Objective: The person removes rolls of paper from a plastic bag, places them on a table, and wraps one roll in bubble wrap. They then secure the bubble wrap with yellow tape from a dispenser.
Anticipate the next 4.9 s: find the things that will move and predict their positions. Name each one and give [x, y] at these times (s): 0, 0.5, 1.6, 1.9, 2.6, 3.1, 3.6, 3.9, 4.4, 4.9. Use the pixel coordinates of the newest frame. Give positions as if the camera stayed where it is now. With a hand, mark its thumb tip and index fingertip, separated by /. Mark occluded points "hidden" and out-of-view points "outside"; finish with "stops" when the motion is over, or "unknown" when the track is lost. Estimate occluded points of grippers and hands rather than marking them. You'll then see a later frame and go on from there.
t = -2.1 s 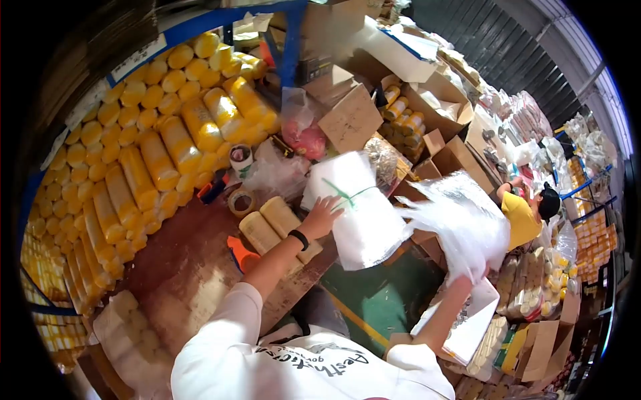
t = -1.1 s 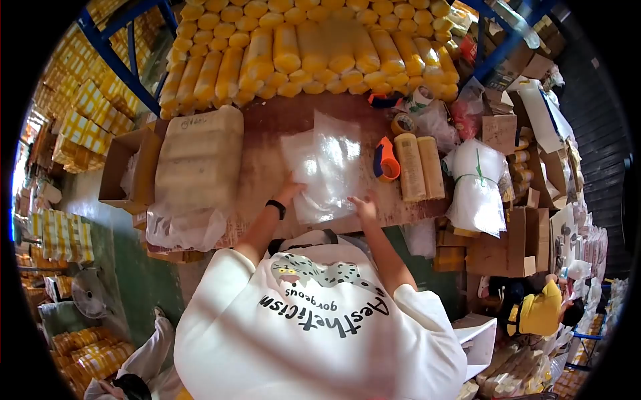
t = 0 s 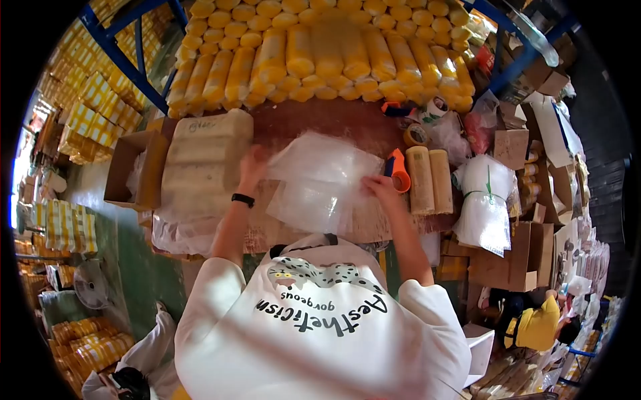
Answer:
single clear bubble wrap bag: [322, 165] [328, 172] [321, 170] [315, 170] [315, 157] [317, 174] [322, 184] [326, 184] [320, 185] [320, 178]
beige paper roll with handwriting: [420, 180] [420, 180] [370, 215] [353, 212] [345, 186] [331, 198] [330, 199] [332, 197] [333, 196] [324, 159]
left hand: [269, 158]/[269, 149] [323, 189]/[318, 184] [316, 201]/[326, 187] [311, 194]/[316, 180] [310, 193]/[307, 190] [310, 190]/[311, 184] [308, 208]/[301, 199] [312, 205]/[307, 202] [313, 205]/[324, 208] [296, 163]/[292, 173]
right hand: [363, 179]/[360, 181] [356, 182]/[353, 189] [386, 233]/[374, 210] [358, 226]/[350, 211] [354, 211]/[344, 199] [328, 224]/[337, 199] [337, 206]/[351, 195] [344, 204]/[345, 195] [343, 205]/[337, 206] [360, 164]/[363, 180]

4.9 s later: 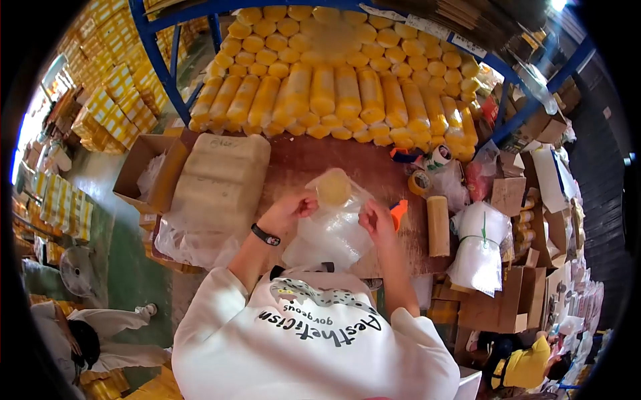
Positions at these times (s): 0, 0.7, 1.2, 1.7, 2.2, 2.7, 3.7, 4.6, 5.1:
single clear bubble wrap bag: [334, 210] [331, 202] [307, 232] [316, 235] [325, 223] [300, 219] [309, 219] [331, 209] [333, 211]
beige paper roll with handwriting: [334, 195] [331, 192] [313, 230] [319, 231] [329, 212] [327, 207] [318, 214] [333, 199] [334, 202]
left hand: [314, 193]/[309, 202] [297, 184]/[285, 203] [261, 236]/[262, 240] [292, 219]/[294, 214] [296, 218]/[301, 215] [256, 230]/[255, 220] [296, 193]/[298, 195] [316, 182]/[317, 180] [319, 191]/[320, 189]
right hand: [370, 202]/[372, 216] [379, 194]/[379, 214] [343, 212]/[344, 207] [350, 217]/[353, 217] [347, 226]/[349, 211] [289, 234]/[285, 214] [305, 196]/[301, 191] [375, 192]/[376, 187] [365, 218]/[366, 210]

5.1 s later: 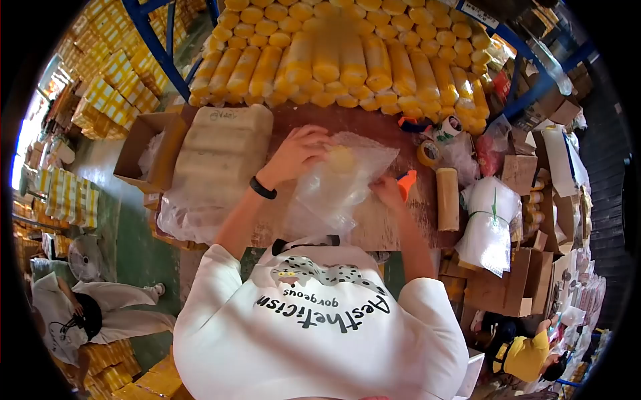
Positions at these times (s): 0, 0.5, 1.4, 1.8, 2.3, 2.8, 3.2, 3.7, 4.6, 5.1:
stack of clear bubble wrap bags: [330, 205] [330, 205] [330, 205] [330, 205] [330, 205] [330, 205] [330, 205] [335, 179] [362, 129] [356, 133]
single clear bubble wrap bag: [338, 180] [338, 183] [336, 183] [333, 182] [331, 180] [316, 186] [295, 210] [300, 206] [327, 203] [323, 208]
beige paper roll with handwriting: [339, 170] [339, 171] [336, 170] [334, 171] [333, 171] [321, 186] [313, 197] [304, 201] [327, 203] [327, 200]
left hand: [321, 158]/[322, 156] [320, 162]/[322, 159] [319, 162]/[322, 159] [314, 166]/[316, 162] [306, 167]/[309, 166] [319, 187]/[315, 146] [285, 206]/[286, 199] [282, 209]/[283, 206] [299, 202]/[305, 196] [302, 199]/[302, 195]
right hand: [371, 187]/[372, 179] [370, 192]/[373, 186] [364, 185]/[366, 179] [361, 195]/[366, 191] [355, 182]/[355, 174] [328, 184]/[328, 183] [298, 202]/[297, 199] [342, 183]/[344, 178] [345, 155]/[341, 141] [354, 213]/[353, 209]

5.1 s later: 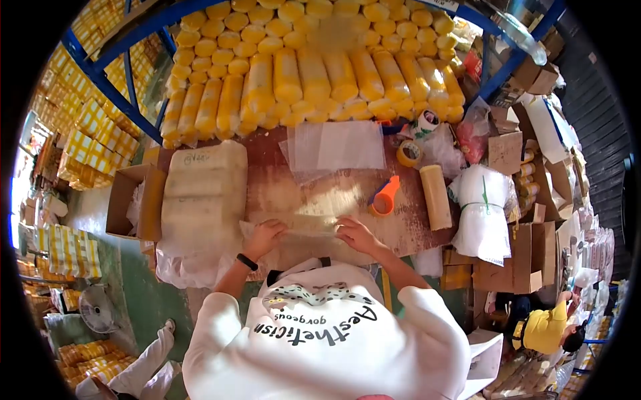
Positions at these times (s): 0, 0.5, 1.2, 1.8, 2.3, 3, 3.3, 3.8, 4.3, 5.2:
single clear bubble wrap bag: [309, 235] [306, 220] [297, 218] [290, 219] [293, 214] [293, 214] [293, 214] [293, 214] [293, 214] [291, 197]
beige paper roll with handwriting: [311, 228] [309, 218] [300, 218] [297, 219] [296, 218] [295, 217] [295, 217] [295, 217] [295, 217] [292, 202]
orange and blue tape dispenser: [384, 196] [384, 196] [386, 193] [367, 206] [363, 230] [371, 252] [370, 203] [326, 170] [323, 178] [337, 220]
left hand: [286, 232]/[286, 227] [290, 208]/[288, 203] [323, 243]/[333, 217] [328, 235]/[331, 216] [314, 234]/[327, 222] [237, 222]/[243, 221] [273, 247]/[278, 244] [314, 259]/[317, 256] [324, 248]/[325, 247] [323, 223]/[290, 225]
right hand: [340, 234]/[339, 231] [338, 210]/[343, 213] [365, 199]/[382, 199] [365, 227]/[373, 211] [372, 242]/[371, 235] [386, 266]/[391, 248] [380, 202]/[384, 188] [326, 170]/[326, 155] [323, 176]/[319, 167] [334, 217]/[343, 210]

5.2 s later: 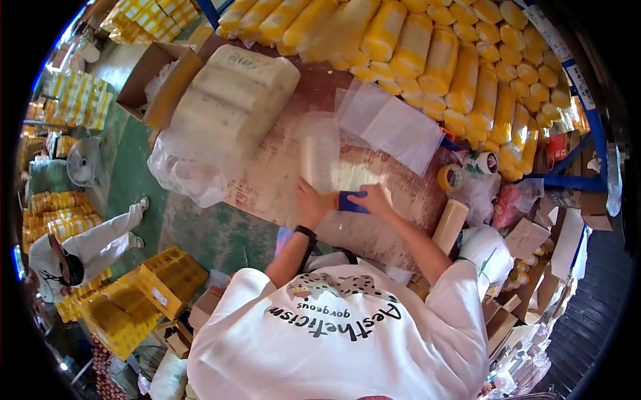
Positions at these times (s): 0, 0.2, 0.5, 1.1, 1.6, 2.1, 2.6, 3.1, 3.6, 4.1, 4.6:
single clear bubble wrap bag: [319, 158] [326, 159] [324, 153] [331, 168] [322, 160] [326, 168] [327, 157] [327, 182] [318, 163] [322, 173] [323, 176]
beige paper roll with handwriting: [317, 165] [322, 166] [317, 158] [323, 169] [316, 161] [318, 170] [320, 157] [320, 184] [311, 166] [316, 175] [315, 179]
orange and blue tape dispenser: [350, 202] [333, 210] [306, 205] [292, 190] [294, 189] [309, 221] [298, 195] [303, 230] [291, 201] [300, 227] [298, 212]
left hand: [334, 194]/[302, 178] [318, 192]/[299, 161] [300, 188]/[289, 152] [288, 173]/[299, 153] [284, 190]/[283, 154] [286, 194]/[292, 166] [299, 174]/[295, 141] [296, 200]/[301, 177] [278, 196]/[279, 160] [281, 205]/[282, 167] [283, 209]/[284, 173]
right hand: [348, 198]/[360, 195] [335, 207]/[345, 211] [311, 206]/[320, 214] [300, 198]/[307, 210] [302, 199]/[309, 210] [313, 224]/[321, 234] [304, 198]/[311, 210] [310, 232]/[319, 243] [296, 205]/[305, 214] [305, 231]/[314, 242] [305, 211]/[313, 221]

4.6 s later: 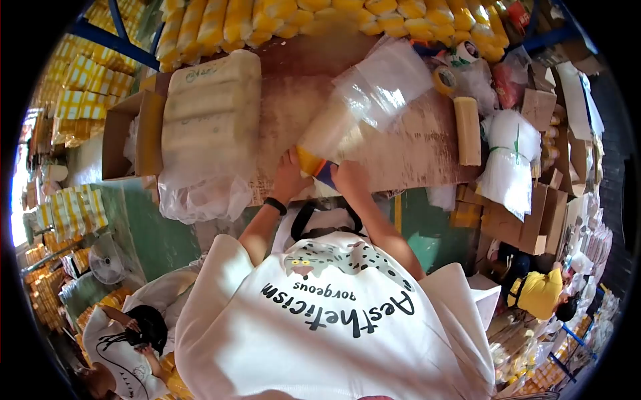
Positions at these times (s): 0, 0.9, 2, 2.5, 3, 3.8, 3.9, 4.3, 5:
single clear bubble wrap bag: [330, 128] [329, 127] [357, 137] [357, 137] [348, 136] [345, 142] [345, 142] [339, 120] [313, 128]
beige paper roll with handwriting: [325, 133] [326, 134] [353, 141] [353, 141] [343, 140] [343, 144] [342, 144] [330, 124] [308, 129]
orange and blue tape dispenser: [327, 173] [379, 169] [391, 189] [369, 179] [367, 186] [361, 183] [362, 181] [349, 154] [352, 122]
left hand: [311, 179]/[293, 145] [314, 175]/[296, 140] [371, 162]/[372, 161] [332, 97]/[328, 98] [337, 115]/[334, 115] [322, 163]/[323, 128] [322, 164]/[321, 125] [310, 146]/[308, 110] [314, 154]/[311, 123]
right hand: [332, 167]/[344, 174] [390, 164]/[394, 173] [403, 213]/[416, 204] [378, 188]/[383, 192] [376, 194]/[379, 197] [372, 189]/[374, 193] [371, 187]/[374, 191] [358, 158]/[366, 164] [367, 111]/[369, 124]

